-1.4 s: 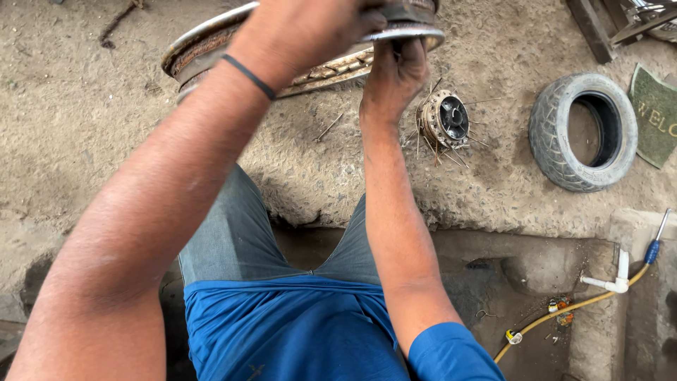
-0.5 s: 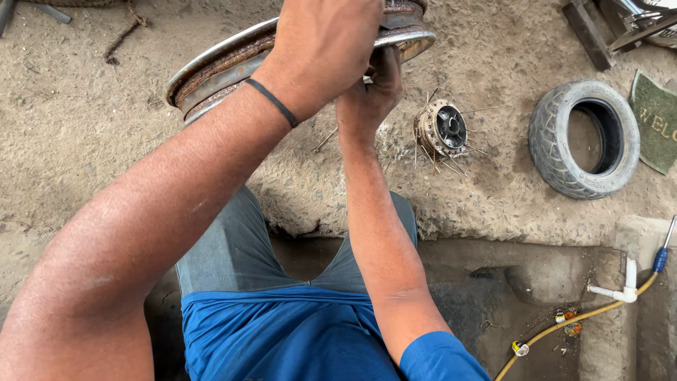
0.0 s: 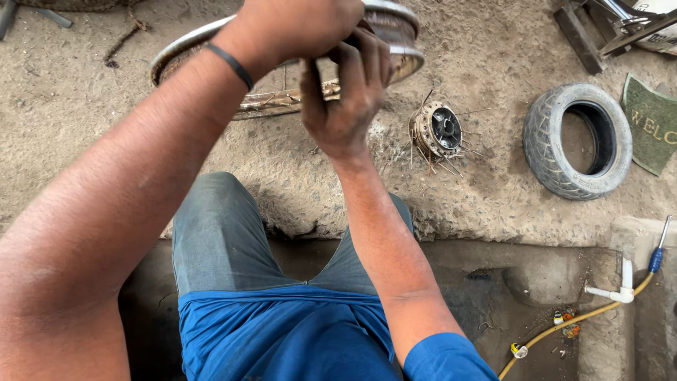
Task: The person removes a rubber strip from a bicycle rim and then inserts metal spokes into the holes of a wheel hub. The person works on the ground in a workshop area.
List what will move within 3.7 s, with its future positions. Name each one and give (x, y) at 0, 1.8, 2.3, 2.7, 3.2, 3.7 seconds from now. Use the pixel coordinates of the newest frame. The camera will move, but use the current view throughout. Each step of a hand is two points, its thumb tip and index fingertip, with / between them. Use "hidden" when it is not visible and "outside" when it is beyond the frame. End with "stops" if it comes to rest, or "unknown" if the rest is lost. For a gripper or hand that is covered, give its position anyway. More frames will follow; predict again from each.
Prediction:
rusty chrome wheel rim: (288, 58) (260, 68) (302, 63) (285, 85) (314, 65) hidden
long rubber rim strip: (376, 23) hidden (161, 147) (160, 134) (159, 107) (228, 102)
right hand: (319, 53)/(329, 43) (278, 91)/(287, 79) (398, 41)/(390, 38) (374, 86)/(377, 87) (355, 34)/(367, 21) unknown

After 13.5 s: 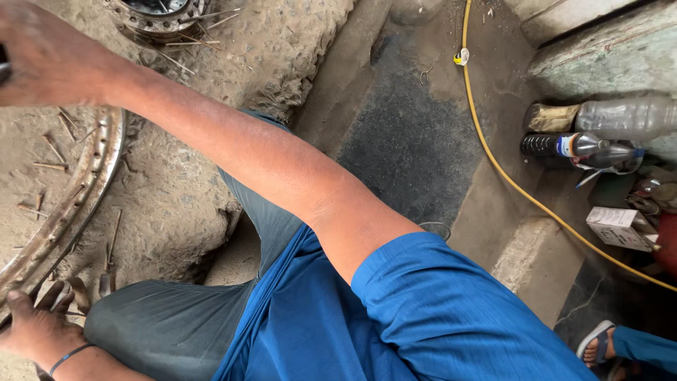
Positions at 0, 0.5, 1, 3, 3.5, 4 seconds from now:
rusty chrome wheel rim: (48, 185) (1, 209) (56, 157) (126, 138) (96, 140) (105, 129)
left hand: (15, 296)/(16, 294) outside outside (20, 270)/(20, 266) outside outside

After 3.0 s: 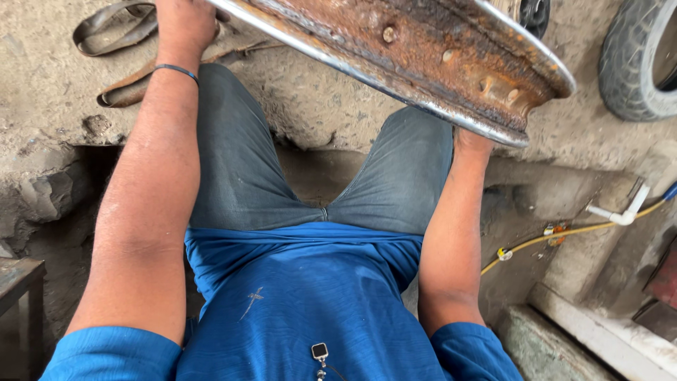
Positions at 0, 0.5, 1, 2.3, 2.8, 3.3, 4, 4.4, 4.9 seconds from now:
rusty chrome wheel rim: (391, 53) (391, 36) (400, 37) hidden hidden outside outside outside outside
left hand: (215, 6)/(217, 4) outside outside (222, 3)/(218, 5) (224, 7)/(220, 7) (223, 14)/(216, 13) (225, 26)/(219, 28) (230, 27)/(223, 30) (234, 31)/(228, 30)
right hand: (474, 97)/(488, 79) (476, 92)/(489, 78) (471, 92)/(482, 82) outside outside outside outside outside outside

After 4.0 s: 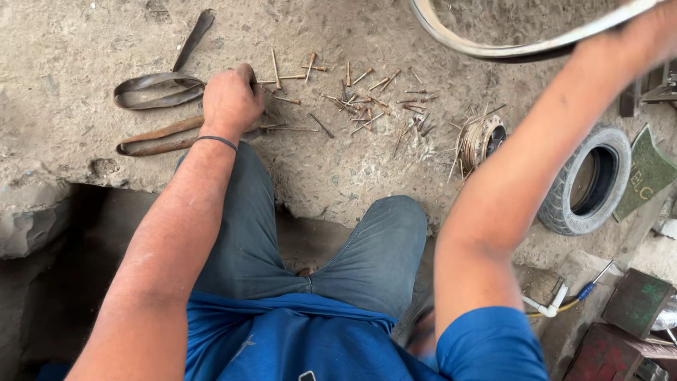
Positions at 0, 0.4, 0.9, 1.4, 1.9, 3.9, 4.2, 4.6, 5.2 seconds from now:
rusty chrome wheel rim: (529, 21) outside outside outside stops
left hand: (254, 85)/(247, 84) (258, 87)/(252, 87) (260, 90)/(255, 87) (267, 42)/(265, 37) (281, 29)/(282, 22) (217, 68)/(209, 53) (233, 69)/(231, 65) (253, 61)/(253, 59) (268, 49)/(267, 34)
right hand: outside/(554, 2) (490, 36)/(478, 40) (431, 67)/(429, 68) (363, 48)/(384, 39) outside/(302, 6) (336, 107)/(334, 112) (333, 106)/(331, 111) (331, 97)/(329, 103) (337, 91)/(335, 95)

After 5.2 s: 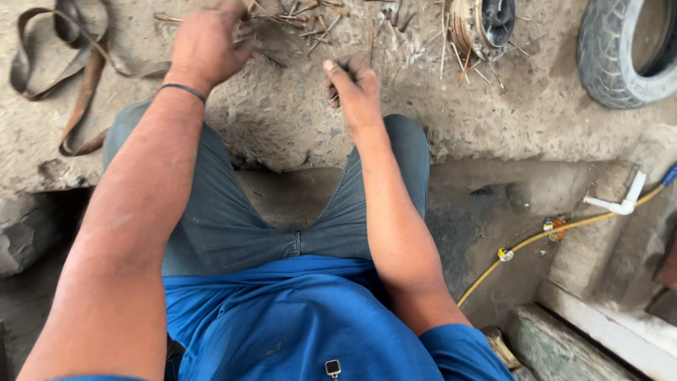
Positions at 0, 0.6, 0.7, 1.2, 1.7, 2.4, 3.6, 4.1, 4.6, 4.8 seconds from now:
wheel hub with cut spokes: (482, 23) (482, 23) (482, 23) (482, 23) (482, 23) (482, 23) (460, 42) (433, 35) (414, 13) (448, 5)
bunch of rusty cut spokes: (301, 19) (301, 17) (303, 19) (304, 20) (307, 19) (306, 12) (316, 36) (303, 33) (249, 22) (249, 22)
left hand: (242, 41)/(235, 23) (248, 28)/(237, 17) (220, 8)/(212, 0) (216, 15)/(204, 4) (229, 29)/(202, 7) (236, 32)/outside (291, 76)/(285, 32) (274, 61)/(262, 39) outside/(344, 2) (386, 0)/(394, 0)
right hand: (331, 67)/(330, 72) (335, 44)/(361, 21) (374, 17)/(409, 4) outside outside (327, 10)/outside (421, 76)/(436, 53) (438, 43)/(467, 41) outside/(448, 2) outside

